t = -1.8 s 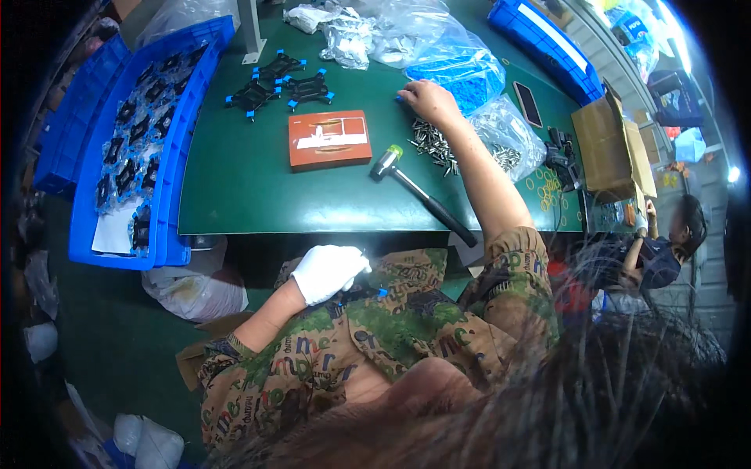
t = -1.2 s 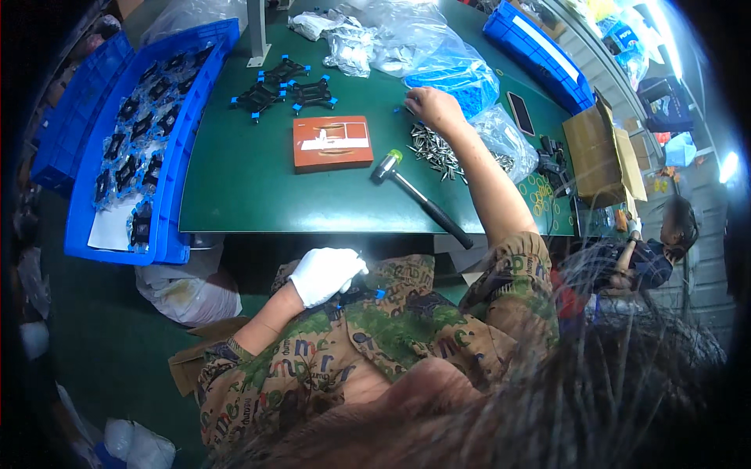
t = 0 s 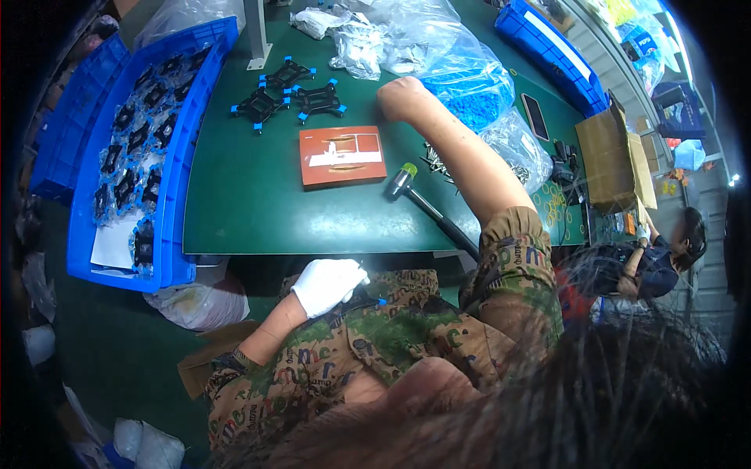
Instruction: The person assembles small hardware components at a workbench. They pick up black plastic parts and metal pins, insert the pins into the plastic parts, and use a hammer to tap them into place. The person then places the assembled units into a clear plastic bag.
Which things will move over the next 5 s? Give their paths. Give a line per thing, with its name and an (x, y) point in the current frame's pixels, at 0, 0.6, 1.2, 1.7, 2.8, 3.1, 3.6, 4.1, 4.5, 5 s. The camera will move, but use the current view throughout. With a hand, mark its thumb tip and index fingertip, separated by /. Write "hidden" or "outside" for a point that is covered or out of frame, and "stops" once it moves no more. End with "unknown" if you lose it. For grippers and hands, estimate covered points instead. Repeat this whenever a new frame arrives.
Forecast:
black X-shaped plate with blue corner clips: (359, 301) (360, 300) (363, 309) (375, 304) (373, 309) stops
small blue plastic clip: hidden hidden (375, 137) (378, 276) (383, 278) (378, 285) stops
left hand: (360, 274)/(362, 284) (360, 279)/(364, 286) (367, 293)/(360, 294) (373, 294)/(373, 296) (374, 302)/(366, 305) (374, 301)/(368, 302) (373, 307)/(367, 307) stops
right hand: (393, 111)/(392, 108) (389, 107)/(397, 107) (375, 138)/(388, 142) (387, 279)/(389, 276) (391, 283)/(396, 280) (386, 288)/(393, 286) (386, 282)/(389, 281) (390, 283)/(396, 284) unknown

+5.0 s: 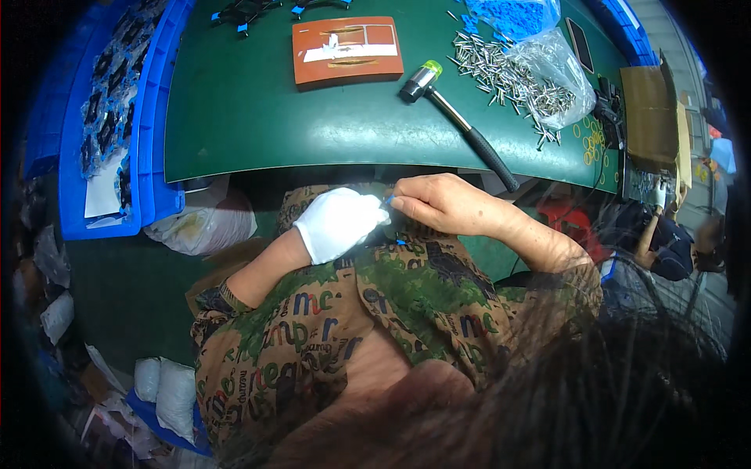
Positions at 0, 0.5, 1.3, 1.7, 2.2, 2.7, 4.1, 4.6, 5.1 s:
black X-shaped plate with blue corner clips: (384, 232) (384, 234) (387, 238) (337, 159) (354, 38) (358, 35) (362, 31) (364, 29) (221, 54)
mallet with yellow-green tip: (458, 118) (458, 118) (458, 118) (458, 118) (450, 112) (535, 3) (452, 37) (485, 28) (446, 115)
small blue plastic clip: (388, 200) (389, 199) (388, 210) (374, 154) (392, 33) (397, 34) (399, 32) (401, 32) hidden
left hand: (375, 226)/(374, 224) (383, 222)/(377, 222) (384, 229)/(380, 231) (316, 160)/(330, 144) (331, 35)/(342, 28) (337, 31)/(345, 28) (347, 36)/(337, 28) (350, 38)/(339, 29) (212, 54)/(204, 46)
right hand: (398, 204)/(406, 206) (400, 204)/(406, 203) (395, 216)/(408, 222) (435, 154)/(440, 146) (453, 127)/(461, 113) (505, 32)/outside (456, 62)/(460, 31) (487, 51)/(491, 16) (445, 122)/(448, 105)

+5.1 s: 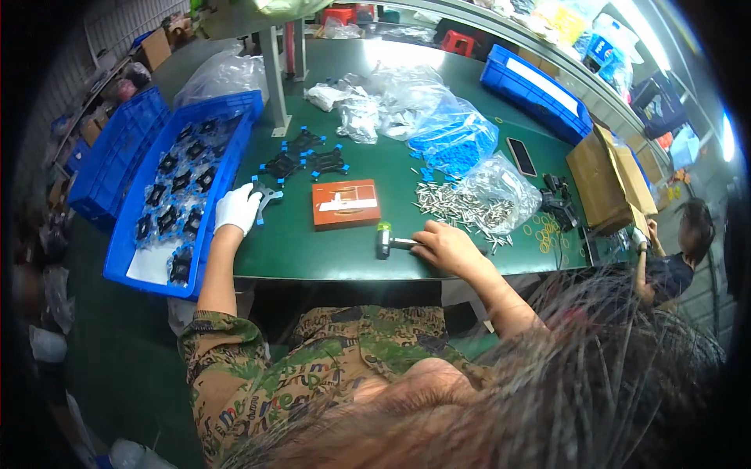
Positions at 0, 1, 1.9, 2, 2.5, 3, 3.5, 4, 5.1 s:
bundle of black plates in clear bags: (359, 118) (359, 118) (357, 120) (364, 125) (366, 239) (358, 282) (313, 271) (337, 283) (288, 234)
left hand: (258, 195)/(252, 187) (314, 241)/(314, 229) (310, 241)/(310, 230) (312, 240)/(312, 228) (367, 255)/(371, 228) (347, 274)/(360, 262) (315, 256)/(339, 257) (337, 273)/(352, 254) (287, 242)/(283, 224)
right hand: (416, 250)/(417, 238) (371, 124)/(383, 121) (354, 138)/(365, 116) (362, 138)/(375, 124) (373, 233)/(371, 200) (403, 274)/(393, 265) (349, 277)/(346, 265) (371, 271)/(366, 277) (386, 329)/(385, 321)

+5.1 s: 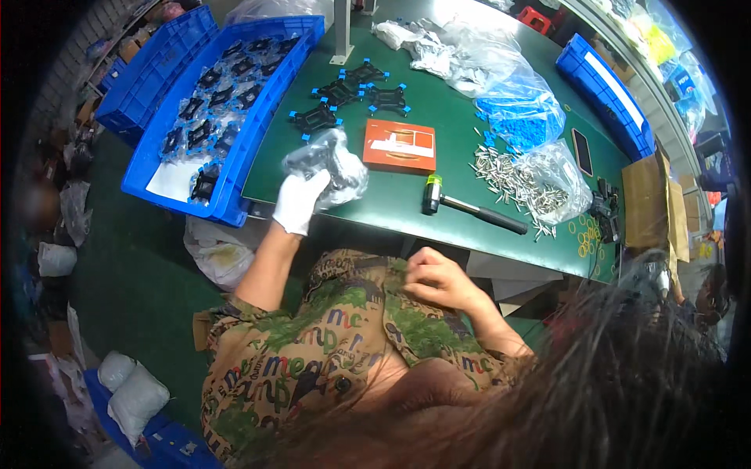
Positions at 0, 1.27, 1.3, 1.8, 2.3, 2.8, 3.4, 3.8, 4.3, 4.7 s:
bundle of black plates in clear bags: (327, 168) (340, 173) (341, 174) (345, 182) (331, 167) (337, 171) (335, 160) stops
small clear plastic bag: hidden hidden hidden (352, 180) (341, 163) (371, 155) (504, 83) (478, 81) hidden hidden
plain black X-shaped plate: hidden hidden hidden hidden hidden (333, 163) (328, 160) (314, 156) (304, 154) (276, 150)
left hand: (323, 176)/(322, 156) (314, 172)/(312, 167) (314, 171)/(312, 165) (336, 195)/(326, 176) (322, 158)/(311, 147) (325, 180)/(318, 152) (329, 181)/(313, 154) (311, 173)/(302, 137) (310, 161)/(307, 148) (292, 146)/(284, 154)
right hand: (410, 290)/(410, 282) (374, 173)/(382, 173) (379, 173)/(386, 173) (370, 198)/(392, 197) (348, 168)/(369, 174) (383, 146)/(380, 149) (515, 92)/(511, 86) (488, 79)/(491, 75) (513, 119)/(516, 111) (533, 192)/(534, 185)

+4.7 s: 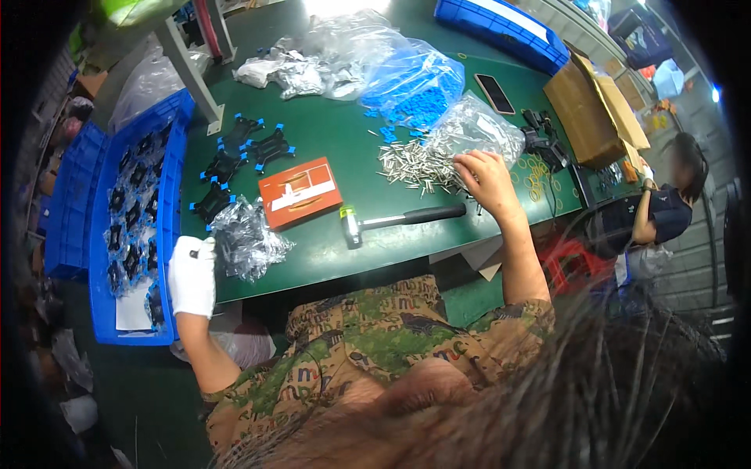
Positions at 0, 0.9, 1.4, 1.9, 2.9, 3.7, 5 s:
plain black X-shaped plate: (196, 252) (373, 248) (383, 244) (371, 241) (371, 269) (301, 258) (342, 273)
small metal pin: hidden hidden hidden hidden hidden (330, 258) (350, 275)
left hand: (207, 242)/(205, 251) (360, 249)/(367, 228) (372, 245)/(379, 228) (361, 245)/(366, 226) (358, 261)/(366, 264) (279, 246)/(292, 238) (344, 277)/(342, 270)
right hand: (458, 167)/(457, 159) (435, 185)/(433, 179) (435, 169)/(435, 163) (404, 205)/(392, 186) (367, 249)/(355, 242) (416, 229)/(405, 216) (366, 281)/(355, 275)

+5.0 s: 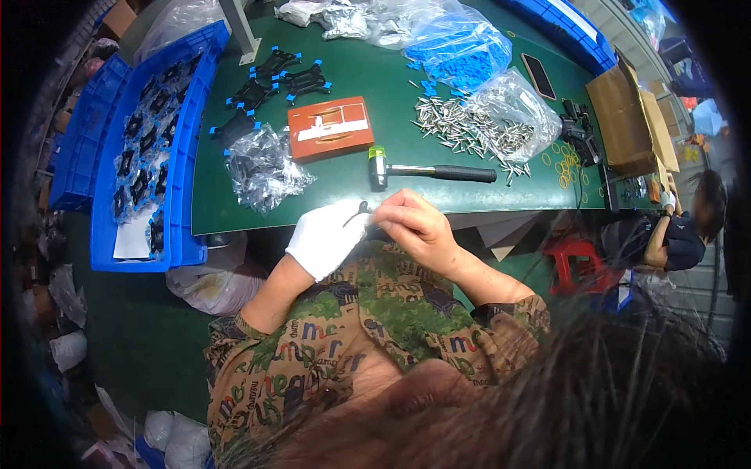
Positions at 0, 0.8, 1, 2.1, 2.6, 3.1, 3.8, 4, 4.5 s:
plain black X-shaped plate: (360, 216) (369, 248) (371, 255) (370, 244) (366, 238) (366, 238) (369, 239) (366, 238) (375, 254)
small metal pin: (372, 216) (364, 226) (366, 235) hidden hidden hidden hidden hidden hidden
small blue plastic clip: hidden hidden hidden hidden hidden hidden hidden (416, 75) (382, 213)
left hand: (363, 220)/(361, 213) (367, 239)/(376, 241) (368, 245)/(375, 250) (372, 244)/(379, 246) (369, 230)/(376, 237) (369, 232)/(375, 238) (373, 232)/(378, 240) (367, 231)/(374, 238) (369, 246)/(363, 256)
right hand: (385, 227)/(375, 218) (381, 228)/(369, 215) (380, 230)/(369, 221) (443, 129)/(442, 121) (430, 84)/(436, 84) (424, 88)/(424, 84) (425, 75)/(426, 74) (415, 80)/(417, 75) (393, 217)/(393, 212)

